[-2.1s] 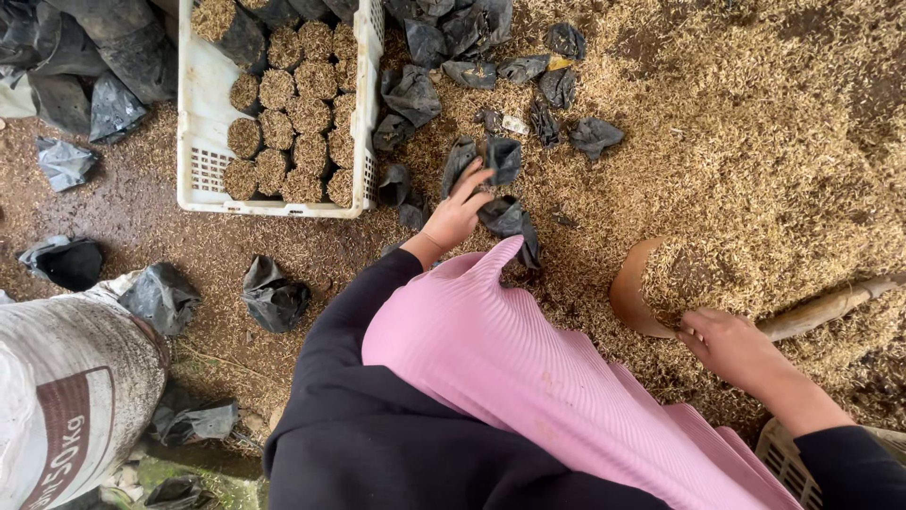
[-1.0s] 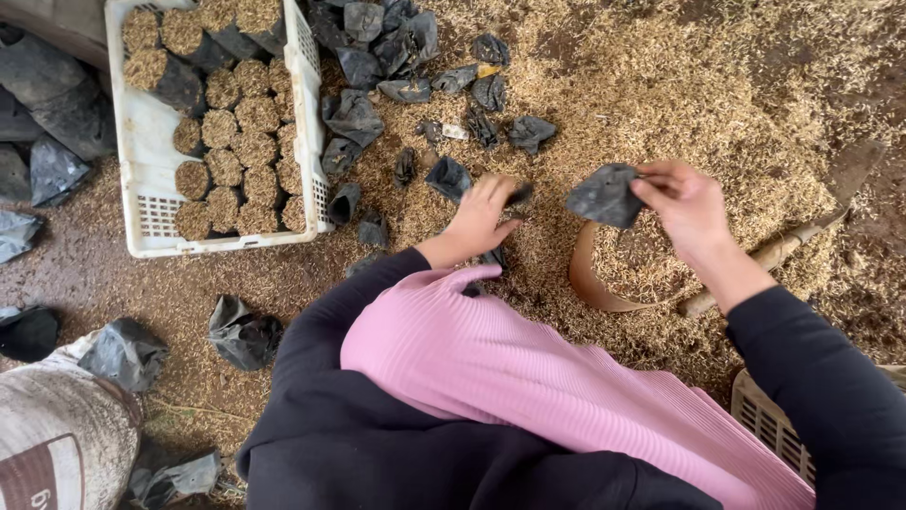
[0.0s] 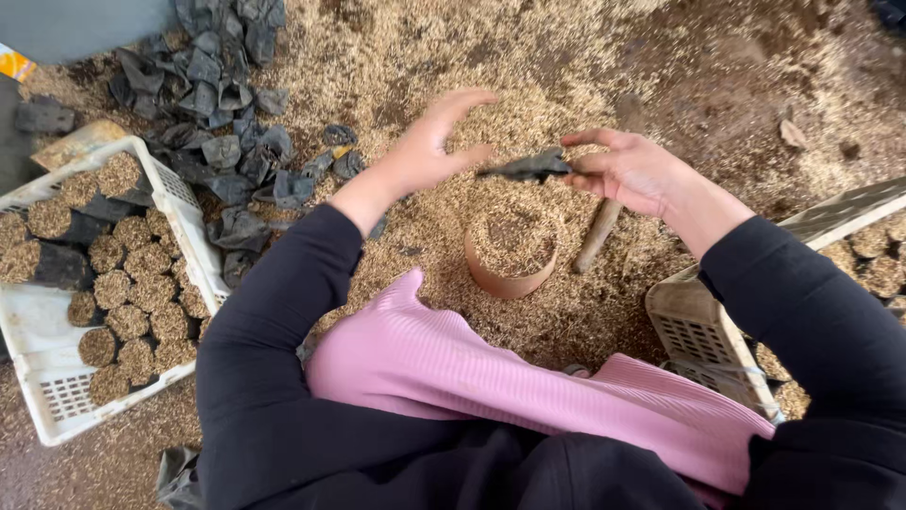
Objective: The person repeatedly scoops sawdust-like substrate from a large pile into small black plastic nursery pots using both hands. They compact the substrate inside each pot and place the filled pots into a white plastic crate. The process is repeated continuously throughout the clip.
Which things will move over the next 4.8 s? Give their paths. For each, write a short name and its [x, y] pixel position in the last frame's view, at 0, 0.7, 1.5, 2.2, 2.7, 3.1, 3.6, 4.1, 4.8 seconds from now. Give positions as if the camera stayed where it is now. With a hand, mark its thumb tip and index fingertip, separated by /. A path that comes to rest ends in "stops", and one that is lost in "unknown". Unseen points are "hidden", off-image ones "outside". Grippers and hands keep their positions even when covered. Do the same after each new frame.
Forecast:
black plastic nursery pot: [529, 167] [528, 161] [518, 174] [525, 181] [505, 167] [501, 159] [494, 155] [451, 166] [483, 177]
left hand: [481, 155]/[483, 105] [525, 137]/[522, 143] [518, 152]/[519, 162] [518, 170]/[520, 157] [500, 151]/[501, 135] [493, 152]/[499, 136] [470, 153]/[479, 132] [432, 157]/[441, 146] [459, 175]/[470, 178]
right hand: [578, 164]/[564, 143] [548, 167]/[557, 150] [533, 173]/[531, 165] [547, 167]/[557, 165] [513, 181]/[527, 131] [490, 181]/[512, 125] [508, 148]/[511, 123] [480, 143]/[486, 134] [527, 146]/[527, 144]

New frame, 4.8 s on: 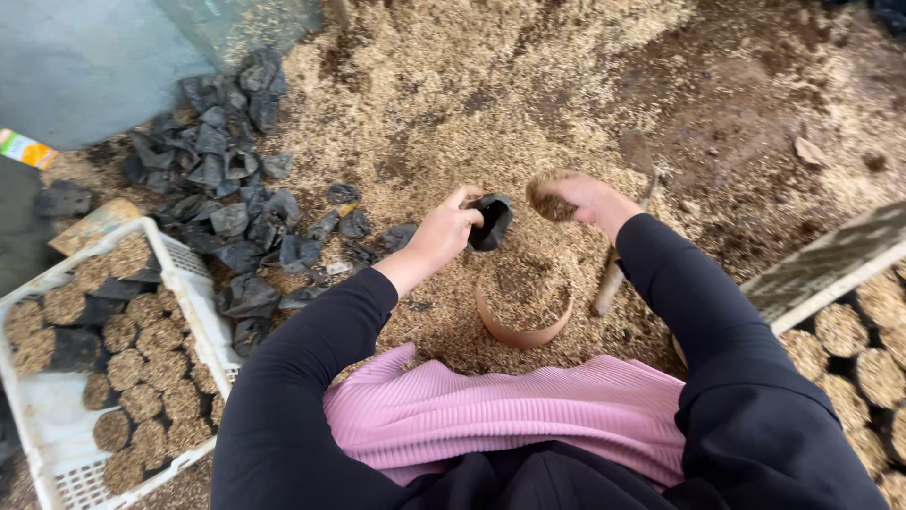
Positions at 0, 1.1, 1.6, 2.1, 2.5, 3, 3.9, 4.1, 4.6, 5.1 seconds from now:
black plastic nursery pot: [490, 222] [528, 269] [535, 272] [531, 264] [514, 263] [523, 263] [517, 264] [509, 264] [515, 262] [523, 270]
left hand: [465, 227]/[476, 228] [516, 272]/[518, 260] [510, 271]/[527, 251] [513, 268]/[525, 243] [513, 275]/[510, 253] [505, 260]/[511, 252] [505, 268]/[508, 252] [504, 265]/[512, 248] [501, 266]/[501, 227] [497, 260]/[497, 251]
right hand: [532, 190]/[531, 187] [545, 270]/[539, 275] [532, 240]/[530, 237] [541, 229]/[535, 224] [542, 275]/[526, 254] [553, 217]/[567, 202] [533, 256]/[522, 229] [529, 271]/[512, 260] [551, 254]/[529, 251] [546, 320]/[538, 297]

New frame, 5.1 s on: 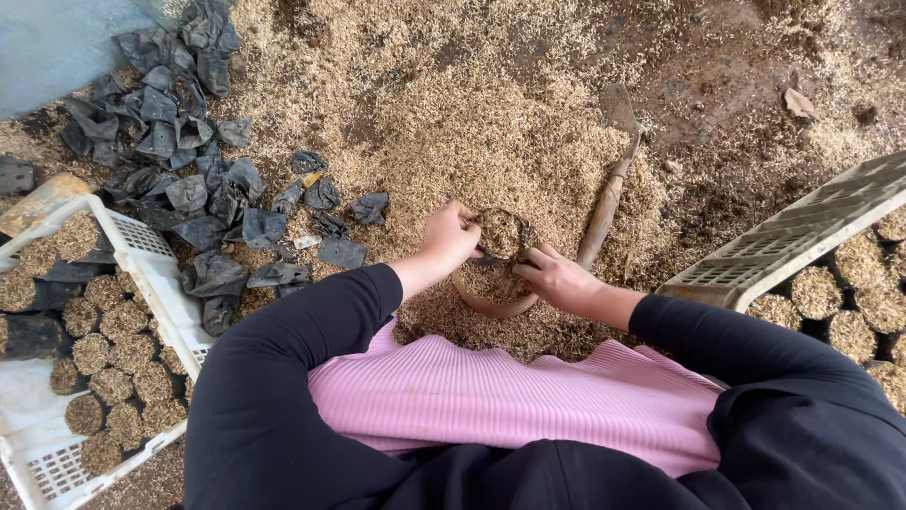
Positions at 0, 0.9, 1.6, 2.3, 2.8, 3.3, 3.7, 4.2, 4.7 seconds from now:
black plastic nursery pot: [501, 237] [490, 239] [495, 239] [487, 241] [497, 244] stops
left hand: [473, 228]/[473, 218] [473, 226]/[467, 234] [477, 226]/[486, 224] [474, 231]/[469, 242] [478, 235]/[483, 244] [470, 236]/[482, 246] [480, 250]/[492, 261] [475, 244]/[478, 259] [482, 247]/[495, 255]
right hand: [525, 287]/[517, 264] [499, 235]/[488, 234] [510, 197]/[504, 182] [506, 249]/[491, 238] [514, 225]/[496, 225] [502, 236]/[484, 230] [502, 237]/[488, 228] [497, 263]/[486, 255] [502, 240]/[483, 228]

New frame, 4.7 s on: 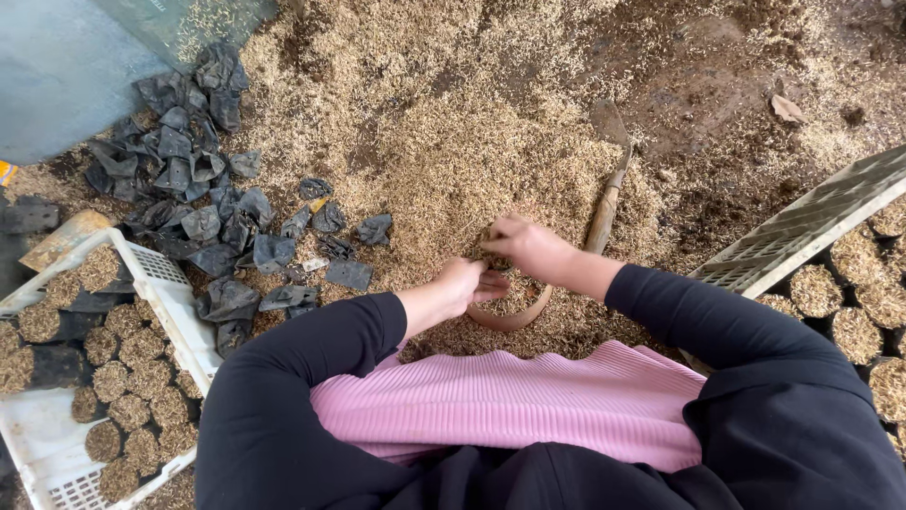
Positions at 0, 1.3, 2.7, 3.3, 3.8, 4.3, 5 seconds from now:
left hand: [485, 262]/[499, 269] [485, 243]/[478, 251] [489, 242]/[484, 250] [484, 252]/[486, 263] [488, 241]/[473, 248] [487, 249]/[479, 249] [490, 282]/[499, 276]
right hand: [504, 254]/[485, 243] [547, 236]/[541, 230] [509, 238]/[502, 233] [518, 276]/[497, 268] [509, 250]/[500, 239] [510, 277]/[497, 272] [531, 226]/[526, 220]

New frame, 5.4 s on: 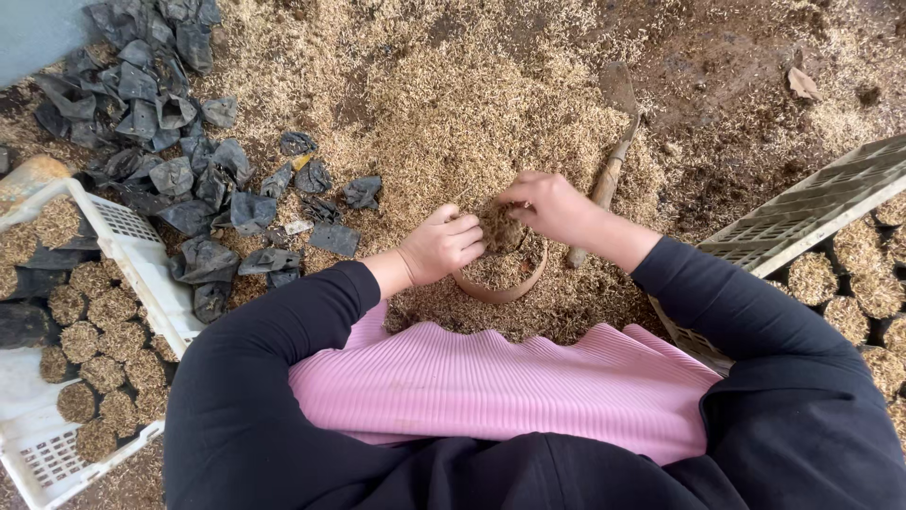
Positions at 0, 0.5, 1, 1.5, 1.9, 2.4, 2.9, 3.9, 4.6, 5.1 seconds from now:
black plastic nursery pot: [500, 231] [485, 237] [495, 231] [492, 235] [500, 229] [493, 231] [493, 219] [597, 184] [890, 219] [892, 220]
left hand: [473, 248]/[478, 246] [473, 251]/[473, 248] [471, 244]/[477, 245] [481, 250]/[479, 249] [479, 248]/[481, 250] [476, 249]/[477, 247] [478, 227]/[468, 221] [481, 182]/[481, 199] [450, 234]/[458, 231] [444, 241]/[451, 241]
right hand: [509, 215]/[495, 206] [505, 254]/[493, 248] [501, 219]/[486, 215] [513, 253]/[500, 249] [505, 217]/[497, 213] [504, 236]/[493, 231] [494, 211]/[501, 189] [630, 173]/[621, 174] outside outside

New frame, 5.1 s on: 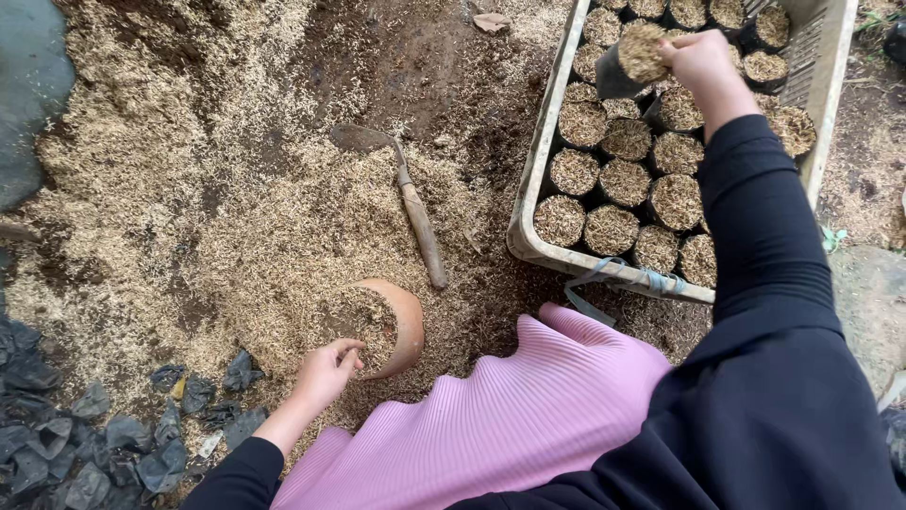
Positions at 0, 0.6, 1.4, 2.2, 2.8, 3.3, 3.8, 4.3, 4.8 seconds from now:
black plastic nursery pot: [633, 61] [634, 88] hidden hidden hidden hidden hidden hidden hidden
flattened black plastic pot: [245, 426] [245, 426] [273, 433] hidden hidden hidden hidden hidden hidden
crumpled black plastic pot: [242, 371] [242, 371] [242, 371] [275, 394] hidden hidden hidden hidden hidden
small black plastic pot: hidden hidden hidden outside outside [164, 502] [132, 490] [363, 336] [256, 462]
left hand: [355, 351]/[364, 344] [343, 344]/[349, 336] [283, 414]/[281, 400] [298, 393]/[297, 387] [181, 506]/outside [180, 482]/[178, 488] outside/[123, 503] [358, 338]/[363, 329] [205, 494]/[204, 496]
right hand: [653, 40]/[657, 44] [642, 75]/[659, 72] [448, 303]/[420, 301] [467, 318]/[456, 324] [490, 310]/[474, 316] [495, 298]/[486, 301] [472, 295]/[457, 302] [361, 341]/[348, 331] [483, 282]/[479, 280]

